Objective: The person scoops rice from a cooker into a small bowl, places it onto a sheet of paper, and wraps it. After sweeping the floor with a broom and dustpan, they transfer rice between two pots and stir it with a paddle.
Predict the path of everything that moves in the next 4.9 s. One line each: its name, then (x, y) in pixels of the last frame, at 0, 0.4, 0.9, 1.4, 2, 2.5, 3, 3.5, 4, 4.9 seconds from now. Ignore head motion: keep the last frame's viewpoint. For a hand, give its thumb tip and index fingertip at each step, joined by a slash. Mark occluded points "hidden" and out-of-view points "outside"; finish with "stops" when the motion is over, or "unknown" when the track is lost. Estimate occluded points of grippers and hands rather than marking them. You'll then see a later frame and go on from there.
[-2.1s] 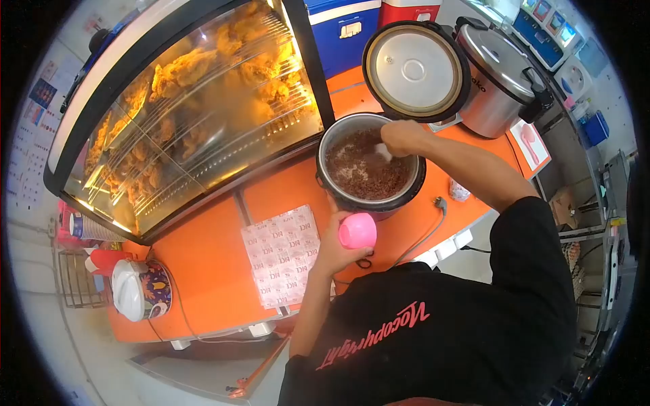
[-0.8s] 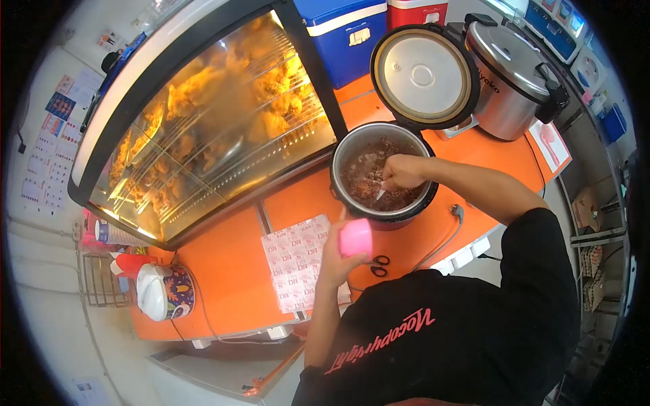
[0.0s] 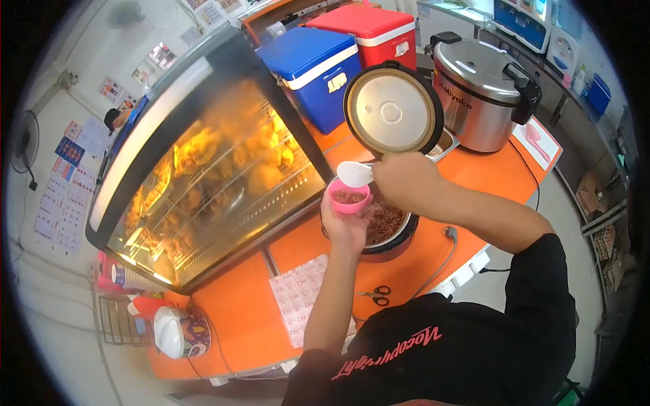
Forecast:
small pink bowl: (348, 197) (318, 238) (341, 262) (316, 253) (359, 197) (341, 205) (335, 267) (344, 266) (323, 252) (357, 191)
white rice paddle: (361, 174) (371, 188) (375, 222) (371, 210) (366, 190) (363, 181) (362, 200) (355, 227) (360, 205) (367, 187)
round portion of red rice: (348, 197) (318, 242) (341, 264) (316, 256) (329, 228) (340, 204) (335, 268) (345, 266) (323, 253) (318, 235)
left hand: (328, 192)/(348, 181) (299, 242)/(315, 228) (317, 264)/(335, 249) (297, 253)/(307, 245) (350, 186)/(351, 188) (321, 208)/(336, 191) (311, 274)/(327, 256) (321, 270)/(337, 254) (305, 261)/(310, 244) (340, 195)/(348, 178)
right hand: (385, 184)/(389, 178) (386, 185)/(390, 185) (381, 222)/(389, 216) (373, 213)/(383, 212) (384, 212)/(384, 198) (386, 179)/(389, 182) (377, 197)/(381, 196) (369, 222)/(369, 222) (372, 202)/(372, 202) (387, 198)/(379, 191)

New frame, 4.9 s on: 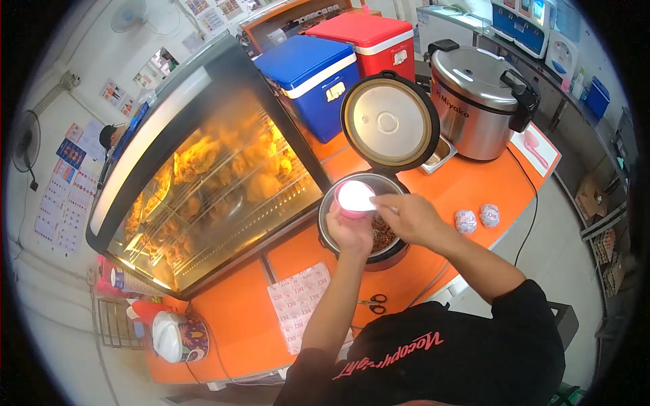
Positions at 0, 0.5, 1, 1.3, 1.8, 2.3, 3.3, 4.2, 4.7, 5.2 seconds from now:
small pink bowl: (353, 201) (312, 235) (334, 276) (336, 275) (337, 276) (338, 274) (356, 205) (351, 206) (353, 204) (349, 201)
white rice paddle: (363, 198) (378, 197) (386, 213) (379, 232) (368, 237) (363, 241) (363, 199) (364, 206) (364, 197) (361, 200)
round portion of red rice: (314, 244) (312, 234) (332, 275) (333, 273) (335, 275) (336, 273) hidden hidden hidden hidden
left hand: (336, 205)/(345, 188) (293, 244)/(304, 223) (310, 285)/(322, 265) (312, 284)/(326, 263) (312, 284)/(325, 264) (314, 280)/(330, 261) (346, 197)/(343, 196) (336, 208)/(340, 194) (341, 206)/(339, 195) (342, 205)/(334, 191)
right hand: (382, 208)/(374, 201) (390, 192)/(385, 189) (388, 205)/(392, 200) (387, 227)/(388, 219) (376, 232)/(381, 226) (371, 239)/(376, 234) (383, 221)/(384, 214) (381, 211)/(375, 206) (377, 208)/(368, 203) (375, 212)/(365, 211)

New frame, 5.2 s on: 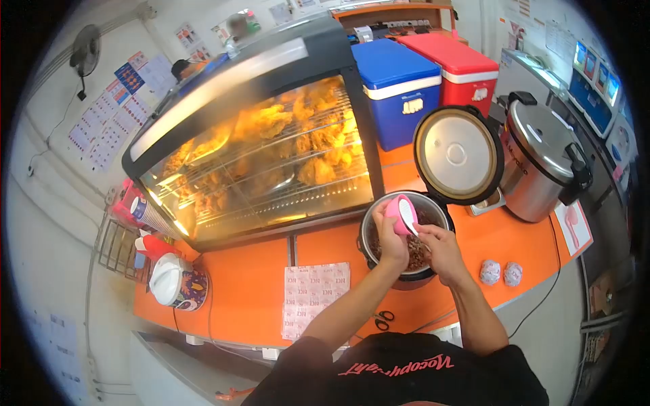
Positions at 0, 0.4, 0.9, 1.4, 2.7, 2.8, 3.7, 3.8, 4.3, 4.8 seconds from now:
small pink bowl: (401, 215) (393, 227) (392, 253) (384, 274) (331, 335) (327, 314) (322, 297) (320, 297) (266, 385) (393, 307)
white rice paddle: (408, 217) (413, 226) (398, 260) (391, 282) (408, 234) stops
round portion of red rice: hidden (391, 227) hidden hidden (319, 336) (313, 315) (304, 304) stops
left hand: (394, 217)/(390, 201) (377, 211)/(402, 212) (384, 225)/(409, 238) (380, 247)/(403, 259) (309, 335)/(314, 327) (306, 343)/(302, 330) (301, 342)/(303, 333) stops
right hand: (422, 234)/(412, 230) (441, 234)/(433, 222) (431, 266)/(421, 256) (425, 287)/(415, 278) (327, 318)/(311, 328) (316, 305)/(315, 306) (303, 310)/(311, 287) (293, 313)/(310, 289) (223, 393)/(237, 340) (362, 315)/(377, 303)

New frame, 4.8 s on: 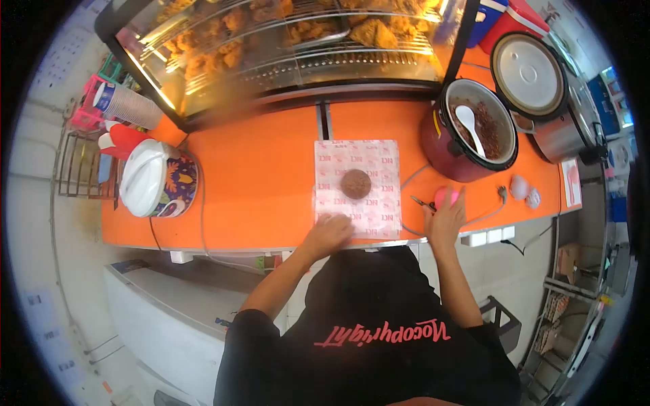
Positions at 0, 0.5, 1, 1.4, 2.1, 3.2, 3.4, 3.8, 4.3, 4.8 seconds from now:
pink printed wrapping paper: (356, 189) (357, 186) (357, 182) (357, 194) (357, 189) (357, 192) (356, 185) (353, 180) (360, 197) (358, 203)
left hand: (345, 236)/(350, 229) (345, 225)/(345, 219) (324, 219)/(329, 210) (316, 228)/(326, 221) (324, 186)/(322, 189) (350, 205)/(349, 191) (353, 217)/(362, 199) (353, 214)/(361, 196) (355, 214)/(362, 200) (341, 217)/(342, 200)
right hand: (429, 203)/(449, 190) (387, 237)/(386, 224) (396, 218)/(392, 213) (394, 228)/(393, 226) (401, 182)/(395, 188) (390, 185)/(394, 194) (387, 171)/(390, 166) (371, 164)/(369, 162) (375, 206)/(374, 201) (376, 220)/(375, 207)

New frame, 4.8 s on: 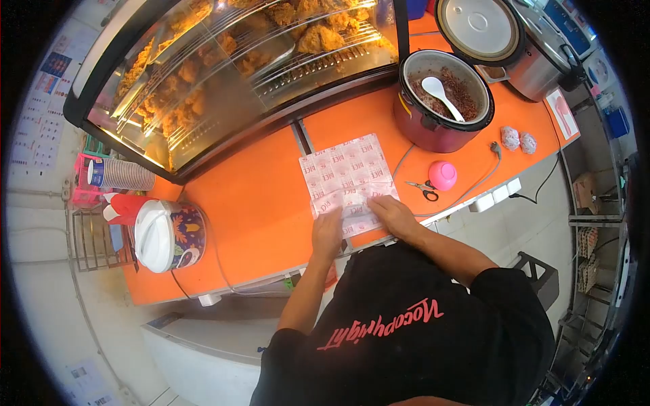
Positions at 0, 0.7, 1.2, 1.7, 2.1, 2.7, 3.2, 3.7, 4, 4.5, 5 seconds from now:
small pink bowl: (442, 176) (442, 176) (442, 176) (442, 176) (442, 176) (446, 176) (442, 167) (447, 147) (453, 143) stops
white rice paddle: (440, 94) (440, 94) (440, 94) (440, 94) (440, 94) (440, 94) (427, 79) (429, 74) (430, 71) (418, 71) (419, 88)
pink printed wrapping paper: (354, 204) (353, 203) (348, 186) (362, 179) (451, 189) (502, 112) stops
left hand: (342, 222)/(338, 207) (346, 220)/(340, 213) (348, 198)/(336, 193) (363, 174)/(364, 169) (435, 183)/(436, 186) (447, 192)/(453, 163) (452, 181)/(440, 141) (450, 163)/(443, 121) (461, 159)/(455, 117) stops
right hand: (376, 215)/(370, 203) (373, 205)/(370, 197) (354, 181)/(356, 174) (372, 184)/(378, 167) (474, 183)/(473, 186) (516, 98)/(521, 99) (449, 93)/(446, 91) (457, 89)/(456, 90) (455, 80)/(456, 81) (436, 70)/(438, 73) (438, 91)/(438, 89)

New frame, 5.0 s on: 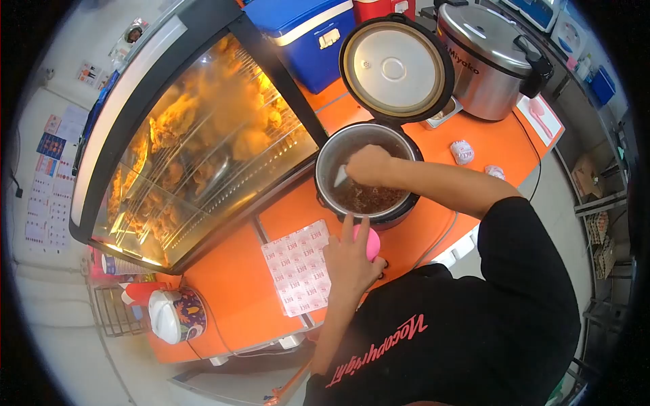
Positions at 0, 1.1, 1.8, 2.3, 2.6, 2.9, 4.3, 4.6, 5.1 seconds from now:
small pink bowl: (367, 243) (365, 249) (359, 242) (359, 240) (360, 240) (361, 238) (355, 242) (355, 244) (314, 219)
white rice paddle: (341, 176) (367, 201) (385, 199) (391, 190) (391, 178) (391, 168) (377, 182) (380, 176) (386, 164)
left hand: (375, 260)/(367, 219) (375, 262)/(355, 220) (369, 254)/(353, 217) (367, 253)/(355, 216) (368, 254)/(355, 217) (372, 252)/(348, 217) (369, 256)/(341, 220) (368, 257)/(341, 222) (333, 223)/(295, 209)
right hand: (358, 178)/(361, 172) (377, 190)/(380, 188) (393, 180)/(393, 176) (395, 172)/(398, 171) (398, 163)/(400, 162) (393, 150)/(396, 148) (389, 176)/(393, 171) (371, 191)/(376, 187) (386, 161)/(391, 161)

